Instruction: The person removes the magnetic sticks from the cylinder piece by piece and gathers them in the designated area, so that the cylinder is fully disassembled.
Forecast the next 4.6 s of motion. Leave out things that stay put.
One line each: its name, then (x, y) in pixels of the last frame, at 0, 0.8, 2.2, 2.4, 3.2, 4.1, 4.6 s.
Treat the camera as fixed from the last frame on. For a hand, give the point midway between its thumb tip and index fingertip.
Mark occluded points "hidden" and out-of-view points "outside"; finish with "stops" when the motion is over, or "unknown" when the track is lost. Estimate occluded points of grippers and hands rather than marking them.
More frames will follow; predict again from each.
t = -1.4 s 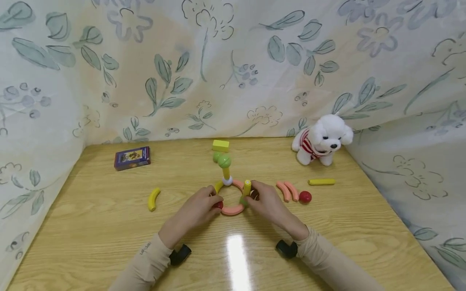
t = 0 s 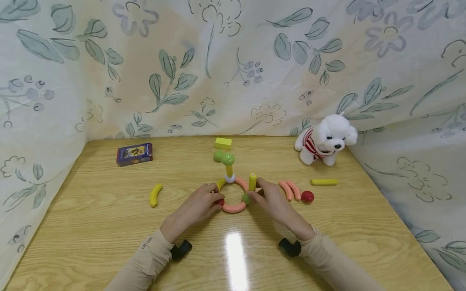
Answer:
yellow straight magnetic stick: (253, 183) (321, 184) (331, 190) stops
yellow straight magnetic stick: (229, 171) (229, 171) (232, 172) (238, 175) (242, 186) stops
green magnetic ball: (228, 159) (228, 159) (230, 161) (235, 162) (241, 171) (248, 173) (247, 172)
green magnetic ball: (247, 198) (247, 198) (246, 204) (241, 211) (216, 212) stops
red magnetic ball: (220, 202) (220, 202) (217, 201) (216, 198) (219, 184) stops
white magnetic ball: (230, 179) (230, 179) (233, 181) (239, 184) (242, 198) stops
yellow curved magnetic stick: (221, 184) (221, 184) (221, 185) (225, 184) (232, 186) stops
pink curved magnetic stick: (242, 184) (242, 184) (242, 187) (246, 194) (233, 213) stops
pink curved magnetic stick: (234, 209) (234, 209) (229, 211) (225, 211) (212, 201) (214, 190) (214, 190)
left hand: (224, 205) (223, 205) (221, 204) (219, 199) (217, 192) (221, 213) (221, 212)
right hand: (252, 192) (333, 186) (247, 196) (248, 205) (244, 208) (247, 188) (247, 174)

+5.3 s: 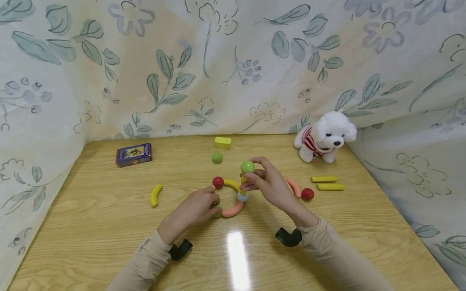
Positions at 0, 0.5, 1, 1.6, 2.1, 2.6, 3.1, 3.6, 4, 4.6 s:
yellow straight magnetic stick: (244, 184) (244, 184) (244, 184) (244, 184) (244, 184) (245, 185) (245, 185) (252, 181) (298, 161) (315, 167)
green magnetic ball: (248, 167) (249, 161) (250, 154) (250, 158) stops
right hand: (247, 169) (249, 163) (252, 155) (252, 157) (251, 177) (242, 194) (242, 194) (250, 189) (302, 166) (320, 168)

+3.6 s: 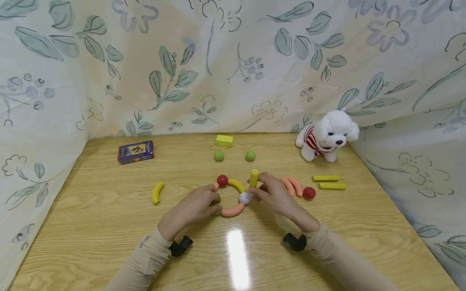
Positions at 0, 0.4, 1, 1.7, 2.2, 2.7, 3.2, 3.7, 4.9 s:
yellow straight magnetic stick: (253, 179) (300, 160) (317, 166) (321, 169) stops
green magnetic ball: (216, 210) (216, 210) (216, 210) (216, 210) (222, 212) (218, 212) (220, 212) (217, 209) (225, 189)
red magnetic ball: (222, 180) (222, 180) (222, 180) (222, 180) (220, 184) (220, 182) (223, 182) (229, 183) (253, 193)
white magnetic ball: (245, 198) (245, 198) (245, 198) (245, 198) (246, 194) (247, 193) (251, 192) (252, 195) (243, 220)
yellow curved magnetic stick: (237, 184) (237, 184) (237, 184) (237, 184) (235, 185) (236, 183) (238, 182) (243, 184) (252, 216)
pink curved magnetic stick: (233, 211) (233, 211) (233, 211) (233, 211) (231, 215) (234, 216) (245, 215) (251, 214) (231, 220)
pink curved magnetic stick: (216, 187) (216, 187) (216, 187) (216, 187) (216, 187) (216, 188) (217, 188) (219, 189) (239, 185)
left hand: (221, 211) (220, 210) (219, 210) (222, 210) (224, 216) (221, 216) (222, 213) (221, 210) (233, 224)
right hand: (251, 187) (304, 165) (322, 167) (273, 182) (232, 217) (234, 216) (246, 215) (254, 202) (244, 223)

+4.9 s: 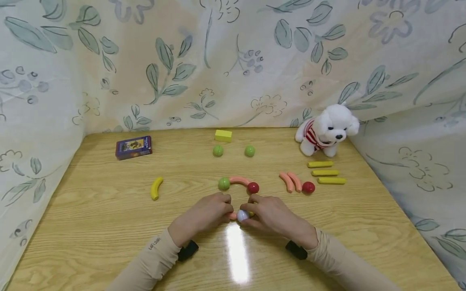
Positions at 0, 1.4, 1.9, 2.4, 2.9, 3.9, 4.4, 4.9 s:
green magnetic ball: (224, 184) (226, 185) (226, 185) (226, 185) (228, 183) (227, 194) stops
white magnetic ball: (242, 216) (247, 215) (246, 215) (246, 215) (246, 215) (252, 228) stops
yellow curved magnetic stick: (252, 212) hidden (257, 204) (258, 204) (257, 207) (261, 215) stops
pink curved magnetic stick: (231, 216) (171, 183) (166, 185) (165, 186) (161, 188) (154, 192) stops
pink curved magnetic stick: (239, 180) (241, 180) (241, 180) (241, 180) (242, 179) (240, 188) stops
left hand: (232, 219) (170, 197) (161, 202) (161, 191) (175, 197) (226, 202) (228, 195) (229, 198)
right hand: (244, 218) (248, 217) (248, 217) (248, 217) (250, 211) (260, 224) (250, 193) (249, 194)

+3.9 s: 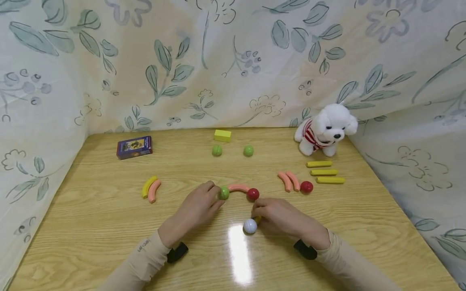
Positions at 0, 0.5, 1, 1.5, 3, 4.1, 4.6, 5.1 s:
green magnetic ball: (224, 193) (224, 193) (225, 194) (222, 174) (223, 157) stops
red magnetic ball: (253, 195) hidden hidden hidden (256, 196) (246, 195) (246, 197) (242, 197)
white magnetic ball: (250, 226) (250, 228) (250, 228) (250, 228) (250, 228) (267, 220) stops
pink curved magnetic stick: (238, 188) (238, 189) (236, 189) (239, 189) (240, 191) (234, 197) stops
left hand: (224, 201) (225, 194) (227, 197) (223, 177) (227, 180) (232, 203) (231, 203) (227, 202)
right hand: (257, 223) (248, 192) (247, 193) (249, 192) (256, 196) (245, 198) stops

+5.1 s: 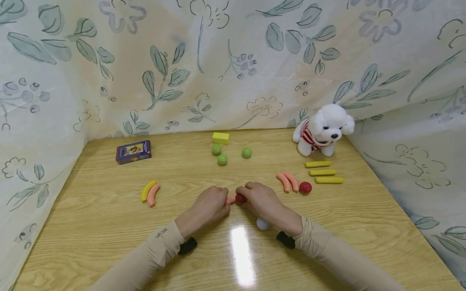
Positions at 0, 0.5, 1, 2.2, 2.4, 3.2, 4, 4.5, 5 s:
red magnetic ball: (240, 199) (245, 197) (245, 197) (232, 208) (229, 207) (219, 206) stops
white magnetic ball: (263, 223) (263, 225) (263, 225) hidden hidden (249, 203) (255, 196) (244, 166) (238, 161)
yellow curved magnetic stick: hidden hidden hidden (245, 203) (234, 202) stops
pink curved magnetic stick: (230, 200) (196, 187) (169, 188) (159, 194) stops
left hand: (225, 204) (195, 191) (167, 193) (221, 199) (231, 204) (228, 208) stops
right hand: (241, 200) (245, 200) (245, 200) (248, 203) (239, 201) (246, 206) (251, 196) (243, 165) (239, 159)

